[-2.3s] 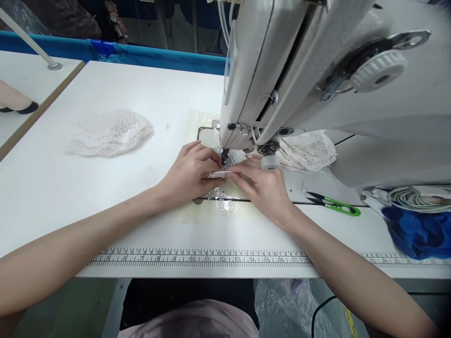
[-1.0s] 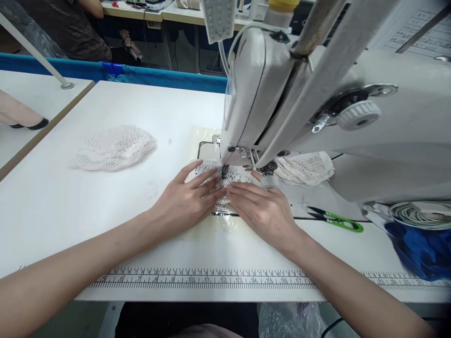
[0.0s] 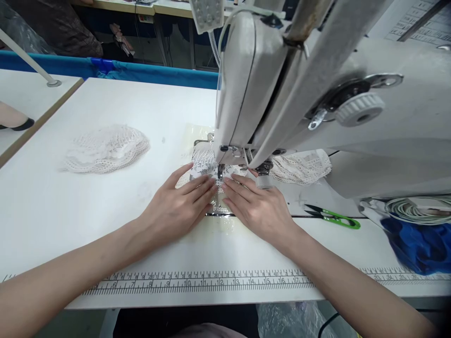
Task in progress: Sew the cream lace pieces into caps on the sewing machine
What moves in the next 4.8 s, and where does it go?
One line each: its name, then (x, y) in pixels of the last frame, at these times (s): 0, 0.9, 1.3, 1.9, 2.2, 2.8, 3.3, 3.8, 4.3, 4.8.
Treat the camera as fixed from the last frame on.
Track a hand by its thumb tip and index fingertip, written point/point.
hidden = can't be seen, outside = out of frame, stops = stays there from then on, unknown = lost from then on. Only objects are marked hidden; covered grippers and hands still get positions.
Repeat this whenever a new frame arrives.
cream lace piece: (215, 169) (210, 159) (210, 157) (210, 186) (213, 198) (224, 199) (223, 197) (221, 189) (221, 197) (223, 194)
left hand: (211, 200)/(222, 190) (211, 194)/(222, 179) (213, 194)/(220, 177) (204, 185)/(203, 180) (205, 187)/(217, 180) (217, 206)/(221, 188) (218, 208)/(222, 188) (215, 212)/(220, 204) (208, 206)/(222, 195) (209, 206)/(221, 195)
right hand: (226, 196)/(223, 187) (227, 189)/(224, 179) (227, 188)/(226, 180) (237, 194)/(222, 190) (234, 199)/(221, 198) (228, 189)/(228, 180) (228, 190)/(227, 174) (224, 211)/(226, 200) (230, 209)/(222, 208) (231, 208)/(223, 208)

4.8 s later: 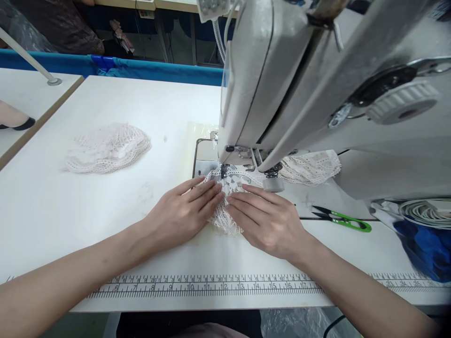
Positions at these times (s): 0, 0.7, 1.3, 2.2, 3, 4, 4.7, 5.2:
cream lace piece: (226, 195) (224, 190) (225, 185) (220, 172) (212, 158) (197, 223) (206, 213) (208, 208)
left hand: (212, 207)/(224, 196) (212, 201)/(224, 189) (212, 198)/(222, 189) (217, 204)/(224, 188) (217, 194)/(224, 177) (209, 199)/(217, 188) (225, 211)/(218, 198) (214, 197)/(216, 198)
right hand: (235, 210)/(227, 210) (236, 203)/(226, 199) (236, 197)/(227, 194) (239, 196)/(228, 192) (244, 189)/(227, 181) (249, 188)/(233, 181) (218, 215)/(222, 207) (226, 202)/(227, 195)

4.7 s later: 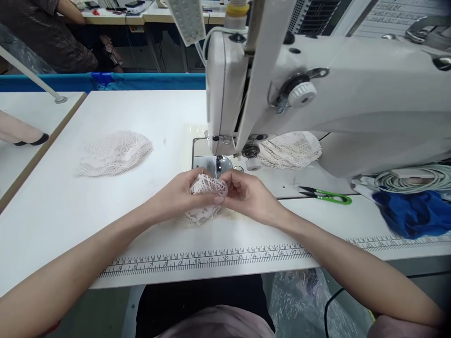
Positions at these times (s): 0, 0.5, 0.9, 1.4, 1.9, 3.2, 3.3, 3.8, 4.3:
cream lace piece: (206, 197) (208, 194) (206, 192) (206, 197) (206, 199) (211, 186) (210, 182) (206, 176) (209, 176)
left hand: (221, 193)/(215, 185) (212, 184)/(213, 185) (208, 188)/(205, 191) (204, 189)/(203, 194) (206, 190)/(206, 195) (220, 198)/(225, 185) (219, 194)/(224, 182) (211, 187)/(225, 179) (211, 186)/(223, 176)
right hand: (216, 197)/(219, 191) (222, 187)/(223, 182) (225, 190)/(220, 183) (227, 190)/(222, 193) (229, 190)/(224, 195) (228, 174)/(225, 177) (232, 176)/(222, 175) (233, 183)/(224, 177) (231, 182)/(225, 176)

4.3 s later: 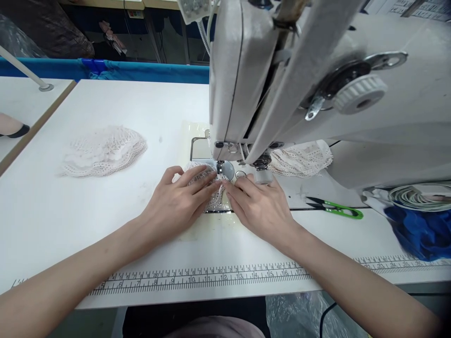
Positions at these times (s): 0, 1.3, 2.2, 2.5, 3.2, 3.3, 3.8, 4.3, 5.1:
cream lace piece: (207, 182) (206, 177) (215, 177) (213, 183) (207, 174) (207, 174) (205, 168) (203, 169) (205, 160)
left hand: (209, 193)/(223, 183) (212, 210)/(210, 195) (216, 179)/(213, 188) (213, 189)/(215, 189) (210, 198)/(224, 192) (210, 196)/(224, 191) (213, 193)/(222, 183) (214, 202)/(221, 190) (215, 197)/(222, 181)
right hand: (232, 190)/(226, 182) (225, 193)/(219, 190) (227, 178)/(223, 178) (225, 186)/(221, 186) (235, 190)/(223, 194) (235, 189)/(224, 192) (237, 184)/(223, 178) (237, 187)/(224, 188) (239, 184)/(224, 178)

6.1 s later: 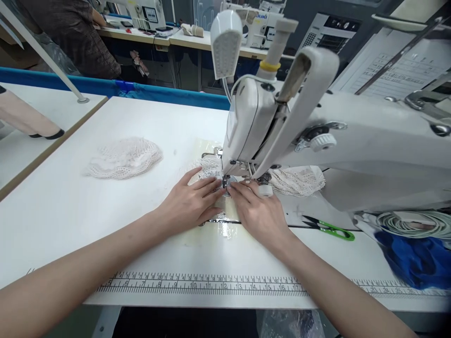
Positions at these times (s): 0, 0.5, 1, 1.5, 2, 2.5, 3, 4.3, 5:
cream lace piece: (213, 170) (211, 173) (221, 200) (228, 195) (233, 195) (233, 196) (237, 192) (238, 189) (238, 187)
left hand: (222, 206)/(227, 190) (211, 188)/(214, 179) (206, 197)/(218, 192) (209, 198)/(224, 195) (210, 203)/(225, 199) (216, 207)/(228, 199) (216, 209)/(226, 204) (215, 205)/(225, 200) (215, 199)/(223, 192)
right hand: (244, 197)/(230, 188) (224, 212)/(211, 202) (222, 222)/(216, 215) (238, 208)/(227, 207) (231, 199)/(229, 183) (232, 199)/(229, 186) (232, 212)/(230, 204) (230, 210)/(230, 202) (229, 210)/(227, 201)

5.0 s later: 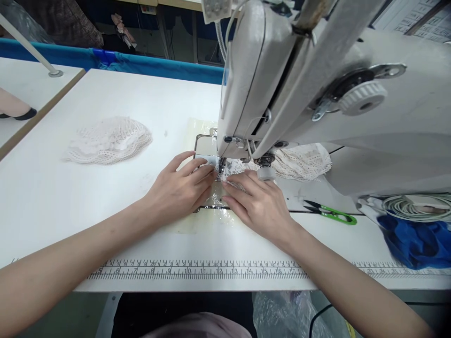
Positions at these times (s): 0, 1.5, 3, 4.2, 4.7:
cream lace piece: (236, 171) (229, 175) outside (99, 138) (99, 138)
left hand: (210, 184)/(219, 176) (216, 196)/(227, 181) (41, 111)/(43, 111) (152, 190)/(171, 167) (218, 197)/(220, 193)
right hand: (226, 195)/(223, 187) (230, 198)/(224, 195) (107, 130)/(102, 129) (305, 164)/(295, 155) (270, 187)/(260, 194)

